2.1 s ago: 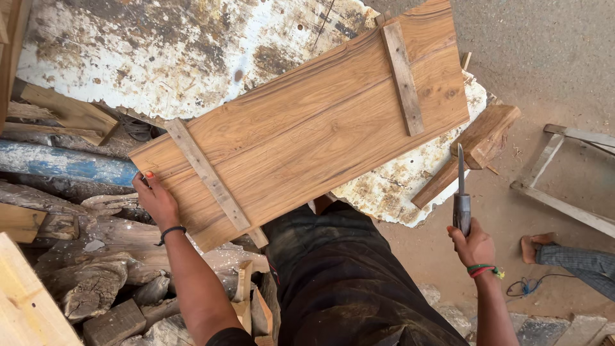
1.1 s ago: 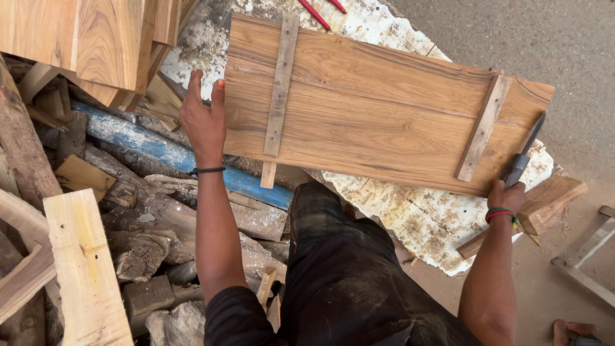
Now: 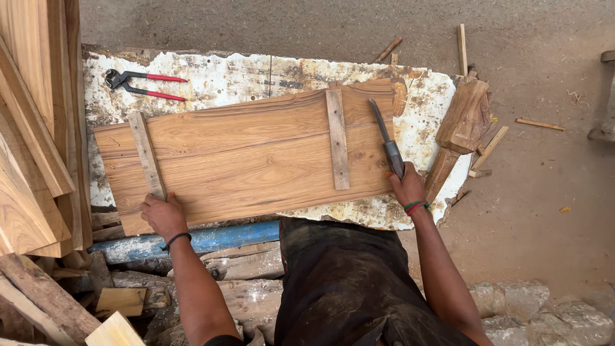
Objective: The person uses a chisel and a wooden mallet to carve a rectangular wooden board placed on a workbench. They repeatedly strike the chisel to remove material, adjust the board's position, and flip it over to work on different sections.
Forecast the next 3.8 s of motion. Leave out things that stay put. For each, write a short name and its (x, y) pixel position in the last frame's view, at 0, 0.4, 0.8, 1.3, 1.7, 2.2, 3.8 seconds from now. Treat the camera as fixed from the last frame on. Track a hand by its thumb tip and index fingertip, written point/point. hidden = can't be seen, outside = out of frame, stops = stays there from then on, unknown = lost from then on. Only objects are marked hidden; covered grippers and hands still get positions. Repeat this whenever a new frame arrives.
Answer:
wide wooden board: (252, 157) (271, 143) stops
dark-handled chisel: (390, 146) (381, 181) (398, 185) (396, 149) (393, 148) (403, 144) (387, 142)
wooden mallet: (455, 135) (455, 135) (455, 135) (439, 125) (514, 162) hidden (582, 186)
left hand: (170, 196)/(149, 198) (287, 184)/(264, 153) (414, 205)/(424, 186) (420, 157)/(418, 143) (418, 154)/(416, 141) (425, 150)/(423, 137) (411, 146)/(406, 136)
right hand: (391, 174)/(401, 169) (397, 201)/(397, 209) (437, 190)/(416, 207) (416, 155)/(437, 152) (506, 189)/(487, 180) (597, 225)/(584, 215) (543, 181)/(559, 176)

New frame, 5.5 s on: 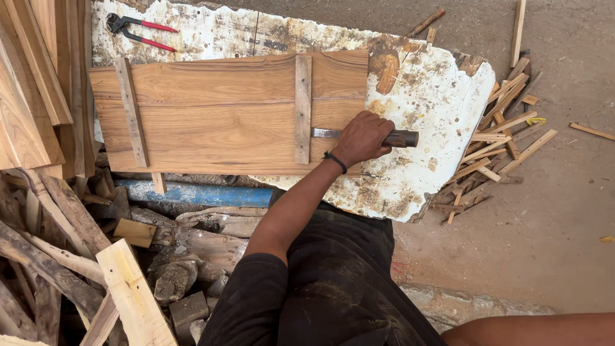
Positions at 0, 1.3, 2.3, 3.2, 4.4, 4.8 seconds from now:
dark-handled chisel: (365, 136) (357, 131) (344, 141) (339, 138) (344, 127) (348, 129)
wooden mallet: hidden (595, 234) (423, 181) (492, 191) outside outside
left hand: (389, 148)/(385, 134) (380, 140)/(378, 126) (370, 149)/(370, 133) (366, 146)/(365, 132) (378, 129)/(373, 108) (378, 134)/(374, 119)

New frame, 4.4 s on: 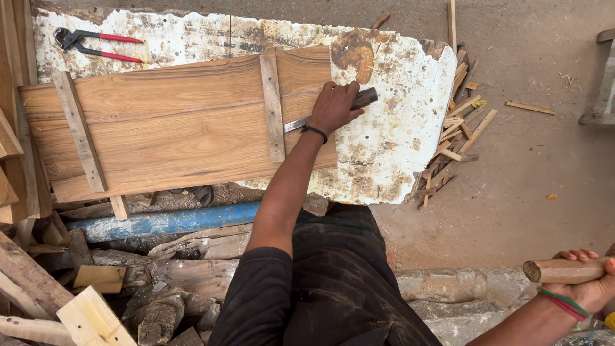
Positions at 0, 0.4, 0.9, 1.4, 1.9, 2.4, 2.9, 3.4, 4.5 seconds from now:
dark-handled chisel: (331, 111) (336, 112) (333, 114) (335, 123) (335, 123) (335, 123) (335, 123) (335, 123) (347, 128)
wooden mallet: (581, 270) (584, 242) (392, 155) (596, 195) (452, 163) (442, 141) (596, 155) (412, 158) (422, 127)
left hand: (362, 113)/(356, 93) (362, 118)/(359, 103) (362, 123)/(360, 105) (230, 100)/(211, 87) (234, 110)/(217, 97) (234, 108)/(216, 95) (234, 101)/(216, 88) (240, 99)/(223, 88) (250, 99)/(236, 88)
right hand: outside/(597, 260) (598, 237)/(584, 238) (372, 189)/(377, 178) outside (428, 199)/(432, 194) (410, 177)/(413, 170) (558, 159)/(565, 155) (394, 192)/(395, 176) (371, 139)/(391, 123)

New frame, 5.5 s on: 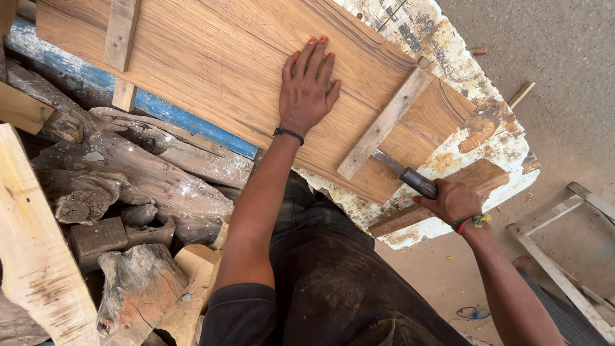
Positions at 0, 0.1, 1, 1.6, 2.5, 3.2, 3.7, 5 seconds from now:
dark-handled chisel: (408, 176) (409, 175) (403, 167) (398, 164) (393, 150) (430, 161) (412, 137) (444, 176)
short wooden batten with nails: (384, 123) (384, 123) (384, 123) (384, 123) (384, 123) (384, 123) (384, 123) (345, 130)
left hand: (339, 79)/(330, 54) (339, 82)/(330, 58) (337, 76)/(329, 50) (335, 79)/(328, 52) (334, 76)/(330, 53) (336, 86)/(334, 64) (330, 90)/(332, 69) (335, 158)/(324, 139)
right hand: (414, 198)/(435, 193) (411, 192)/(430, 188) (408, 190)/(427, 184) (406, 186)/(423, 180) (403, 174)/(420, 168) (432, 187)/(449, 185) (414, 165)/(438, 164) (403, 198)/(410, 194)

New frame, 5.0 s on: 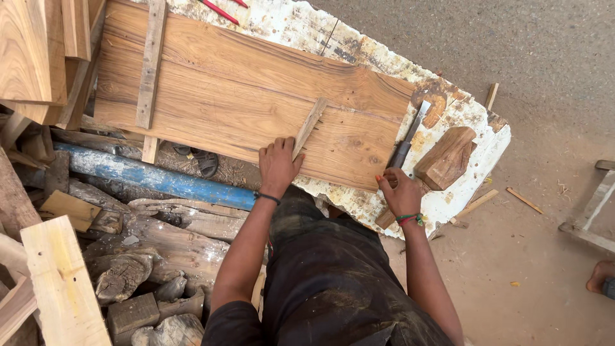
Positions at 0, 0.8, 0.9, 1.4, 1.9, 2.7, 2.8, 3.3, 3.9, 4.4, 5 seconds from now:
wide wooden board: (252, 96) (252, 96) (252, 96) (252, 120) (253, 105) (269, 102) (269, 101) (288, 112) (298, 114) (299, 113) (311, 110)
dark-handled chisel: (405, 144) (408, 144) (408, 144) (408, 144) (408, 144) (421, 157) (427, 164) (456, 182) (440, 178) (426, 178) (418, 183)
short wooden batten with nails: (307, 130) (465, 214) (472, 218) (494, 202) hidden hidden hidden hidden hidden hidden hidden
left hand: (305, 155)/(291, 141) (458, 242)/(452, 229) (465, 256)/(463, 238) (366, 197)/(361, 186) (262, 178)/(256, 173) (184, 100)/(163, 99) (186, 98)/(168, 102) (197, 124)/(177, 127) (204, 138)/(187, 140) (225, 147)/(195, 137) (396, 221)/(429, 197)
right hand: (377, 176)/(385, 173) (458, 225)/(462, 220) (466, 224)/(471, 224) (522, 213)/(516, 212) (438, 183)/(438, 183) (417, 159)/(419, 167) (424, 173)/(431, 181) (445, 185)/(445, 193) (416, 181)/(433, 185) (410, 191)/(427, 190) (398, 210)/(413, 201)

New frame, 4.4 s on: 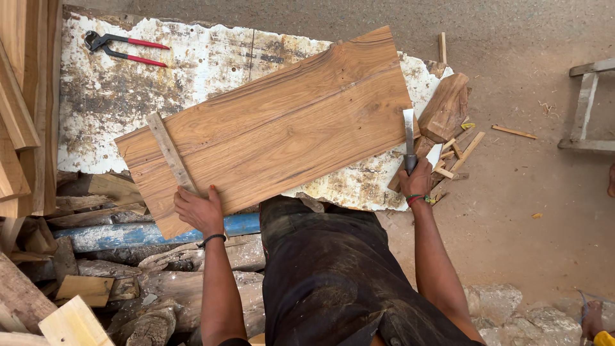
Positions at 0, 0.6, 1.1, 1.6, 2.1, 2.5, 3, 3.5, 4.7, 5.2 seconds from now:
dark-handled chisel: (410, 154) (396, 163) (329, 201) (268, 166) (241, 158) (268, 166) (268, 159) (274, 158) (271, 157) (261, 168)
wooden mallet: (437, 123) (437, 123) (437, 123) (437, 120) (494, 135) (485, 141) (493, 151) (353, 166) (469, 186) (331, 190)
left hand: (212, 187)/(180, 186) (391, 206)/(411, 173) (334, 210)/(324, 197) (301, 175)/(287, 156) (286, 165)/(273, 151) (293, 167)/(282, 158) (293, 162)/(281, 151) (294, 158)/(283, 149) (291, 160)/(283, 147) (283, 166)/(275, 154)
right hand: (402, 171)/(418, 165) (391, 194)/(404, 181) (452, 159)/(450, 160) (415, 135)/(427, 136) (523, 131)/(502, 136) (479, 143)/(484, 132) (524, 135)/(520, 135) (349, 191)/(358, 176) (485, 172)/(484, 173) (326, 220)/(334, 209)

